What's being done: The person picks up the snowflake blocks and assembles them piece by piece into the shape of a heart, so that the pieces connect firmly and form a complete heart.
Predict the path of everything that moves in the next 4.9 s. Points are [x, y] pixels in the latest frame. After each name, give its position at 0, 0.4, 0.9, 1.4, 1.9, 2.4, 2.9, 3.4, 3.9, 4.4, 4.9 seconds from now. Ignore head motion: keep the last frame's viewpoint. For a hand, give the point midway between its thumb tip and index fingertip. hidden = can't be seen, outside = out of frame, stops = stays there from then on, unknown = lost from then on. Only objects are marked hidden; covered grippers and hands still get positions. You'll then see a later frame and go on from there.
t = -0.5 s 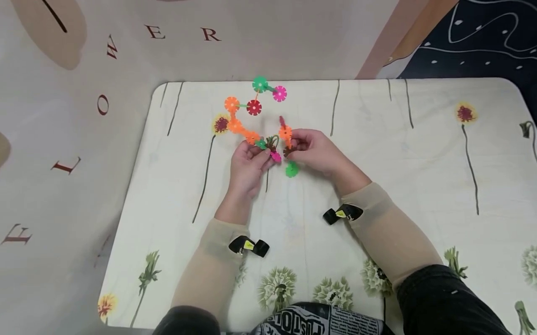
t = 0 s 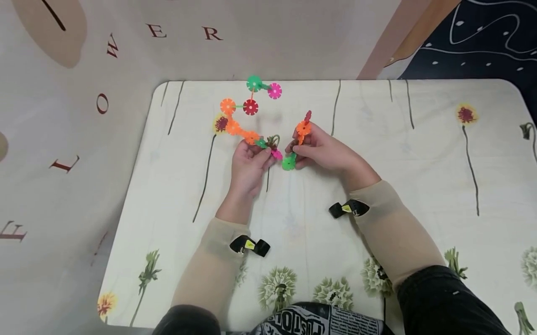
long multicolored snowflake block chain: [233, 128] [234, 127] [234, 129] [237, 126] [235, 129] [232, 131] [235, 129] [239, 129] [235, 156] [236, 170] [234, 193]
short orange, brown and green snowflake block chain: [298, 142] [297, 141] [297, 141] [298, 141] [300, 140] [303, 139] [302, 139] [303, 138] [301, 146] [301, 153] [295, 155]
left hand: [260, 144] [259, 144] [260, 145] [261, 146] [262, 146] [261, 145] [262, 146] [257, 141] [226, 134] [219, 131] [244, 141]
right hand: [287, 144] [287, 148] [286, 149] [287, 148] [285, 139] [287, 134] [288, 135] [284, 131] [282, 137] [282, 146] [278, 137]

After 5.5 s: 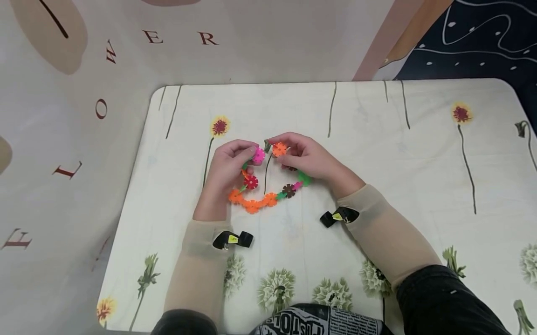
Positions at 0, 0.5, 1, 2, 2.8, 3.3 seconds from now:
long multicolored snowflake block chain: [236, 195] [238, 196] [239, 197] [242, 206] [240, 199] [264, 141]
short orange, brown and green snowflake block chain: [290, 164] [292, 169] [293, 170] [299, 179] [299, 176] [311, 169]
left hand: [249, 147] [249, 146] [252, 149] [257, 158] [248, 145] [230, 138]
right hand: [266, 150] [266, 158] [266, 160] [268, 165] [269, 161] [303, 147]

